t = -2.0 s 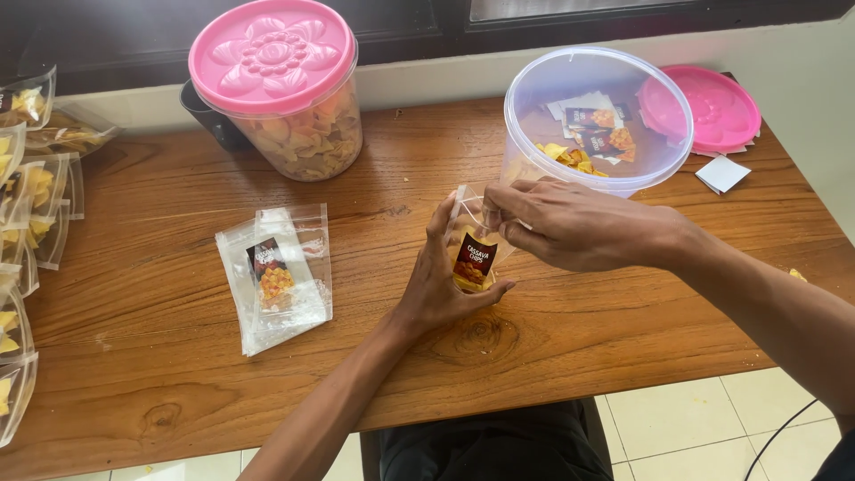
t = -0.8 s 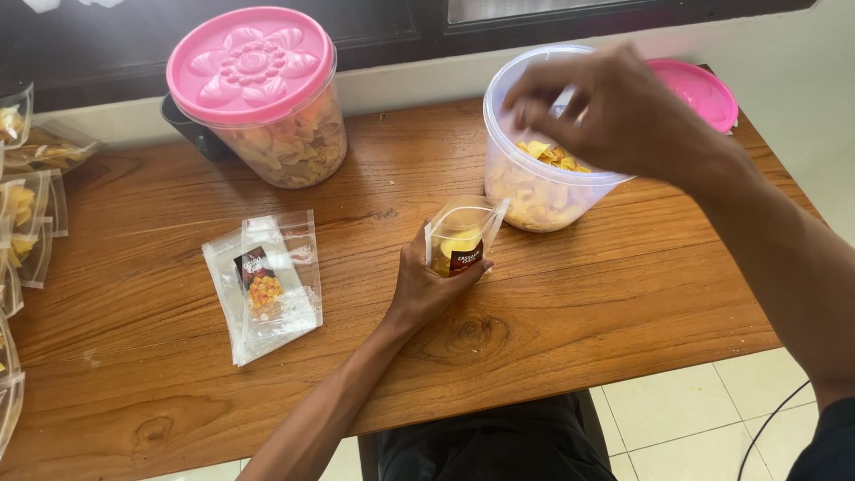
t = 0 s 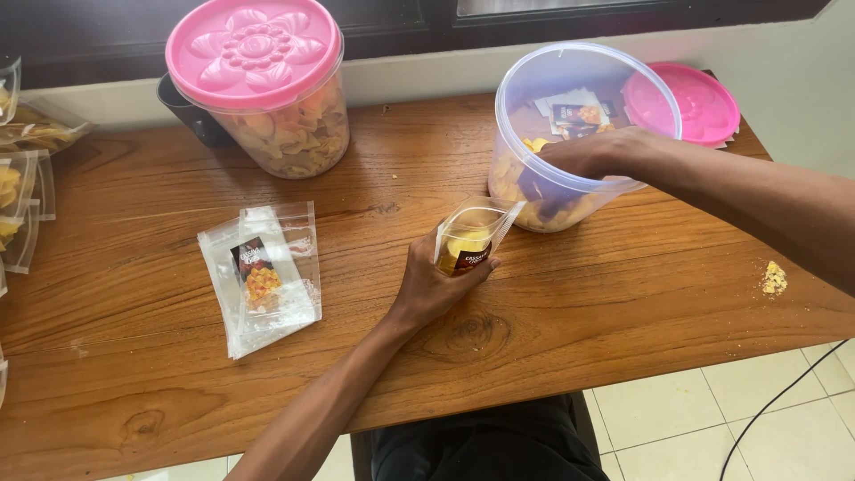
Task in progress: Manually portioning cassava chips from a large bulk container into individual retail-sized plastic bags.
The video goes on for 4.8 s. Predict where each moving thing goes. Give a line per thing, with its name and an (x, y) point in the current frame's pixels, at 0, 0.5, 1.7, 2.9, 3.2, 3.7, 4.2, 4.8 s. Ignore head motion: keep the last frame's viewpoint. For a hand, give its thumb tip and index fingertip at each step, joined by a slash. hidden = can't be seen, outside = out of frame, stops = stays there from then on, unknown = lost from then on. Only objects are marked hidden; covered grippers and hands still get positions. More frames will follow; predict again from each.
handful of yellow cassava chips: hidden (552, 152) (478, 194) (485, 180) (483, 176) (487, 167) (488, 203) (480, 211)
right hand: (531, 202)/(537, 202) (560, 162)/(559, 162) (493, 200)/(480, 186) (496, 183)/(488, 169) (495, 179)/(487, 163) (498, 173)/(490, 151) (500, 211)/(485, 201) (480, 211)/(466, 199)

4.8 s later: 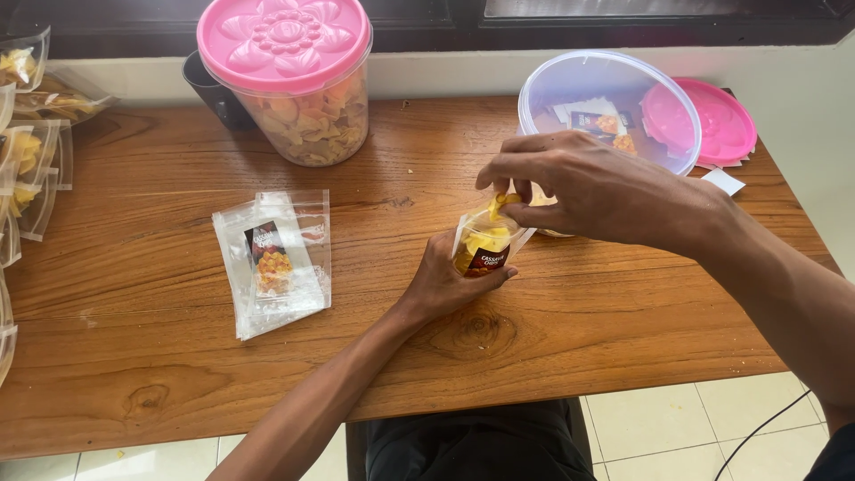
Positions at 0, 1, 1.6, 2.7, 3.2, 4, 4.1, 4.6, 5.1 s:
labeled pouch of cassava chips: (488, 244) (487, 242) (488, 259) (499, 251) (482, 249) (463, 235) (464, 241) (468, 256) (466, 267)
left hand: (516, 271)/(498, 240) (515, 272)/(499, 224) (520, 269)/(505, 264) (494, 231)/(506, 233) (464, 221)/(491, 212) (429, 199)/(458, 197) (450, 204)/(463, 201) (456, 206)/(467, 203) (471, 218)/(477, 219)
right hand: (503, 208)/(489, 196) (510, 217)/(517, 226) (498, 252)/(507, 276) (506, 185)/(510, 218) (504, 196)/(476, 232) (475, 200)/(467, 185) (476, 200)/(468, 189) (481, 204)/(474, 211) (467, 216)/(468, 213)

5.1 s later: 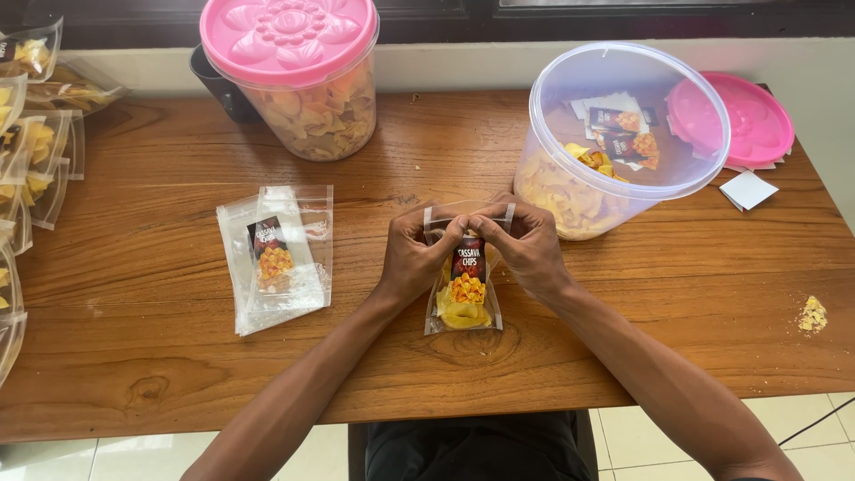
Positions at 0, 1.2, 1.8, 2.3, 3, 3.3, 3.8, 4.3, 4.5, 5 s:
labeled pouch of cassava chips: (466, 271) (468, 241) (362, 254) (32, 221) outside stops
unlabeled clear zip pouch: (295, 247) (295, 247) (295, 247) (295, 247) (295, 247) (311, 251) (343, 233) (460, 151) (481, 164) (452, 181)
left hand: (472, 221)/(479, 222) (488, 276)/(480, 238) (261, 301)/(244, 250) (248, 308)/(229, 286) (312, 311)/(295, 290) (317, 313)/(308, 294) (348, 313)/(335, 290) (481, 177)/(485, 194) (477, 200)/(477, 221) (492, 230)/(484, 239)
right hand: (468, 219)/(469, 216) (519, 188)/(501, 198) (399, 257)/(401, 263) (53, 247)/(52, 224) (38, 243)/(36, 234) (289, 202)/(293, 185) (370, 187)/(364, 174) (492, 205)/(502, 206) (480, 228)/(487, 213) (488, 229)/(482, 214)

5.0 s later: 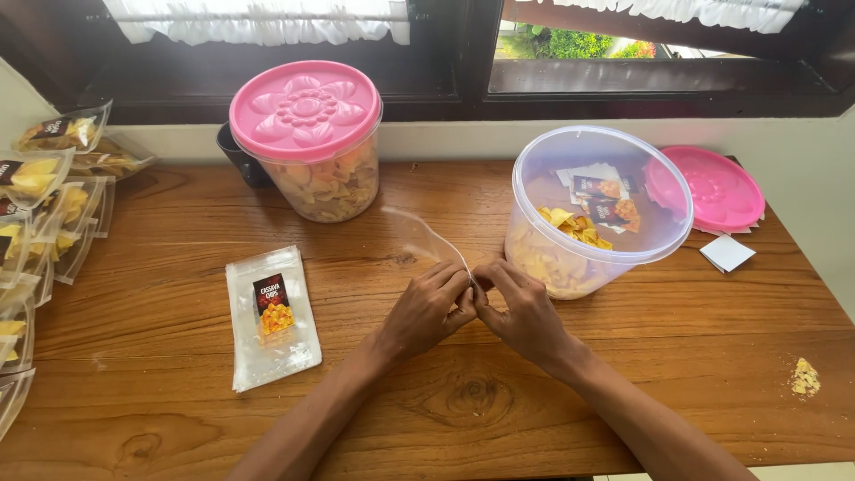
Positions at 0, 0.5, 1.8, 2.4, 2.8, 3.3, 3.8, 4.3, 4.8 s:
unlabeled clear zip pouch: (438, 243) (460, 247) (475, 275) (480, 290) (474, 284) (479, 290) (485, 296) (489, 300) (490, 303)
left hand: (474, 290)/(467, 298) (463, 284)/(454, 301) (390, 224)/(402, 220) (479, 294)/(480, 260) (482, 304)/(460, 249) (486, 315)/(466, 244) (492, 319)/(476, 247) (495, 323)/(482, 250) (494, 325)/(483, 252)
right hand: (471, 289)/(465, 275) (494, 269)/(498, 279) (482, 304)/(480, 262) (483, 312)/(477, 282) (580, 247)/(581, 261) (571, 249)/(539, 217) (566, 244)/(549, 226) (563, 241)/(554, 229) (566, 235)/(560, 236)

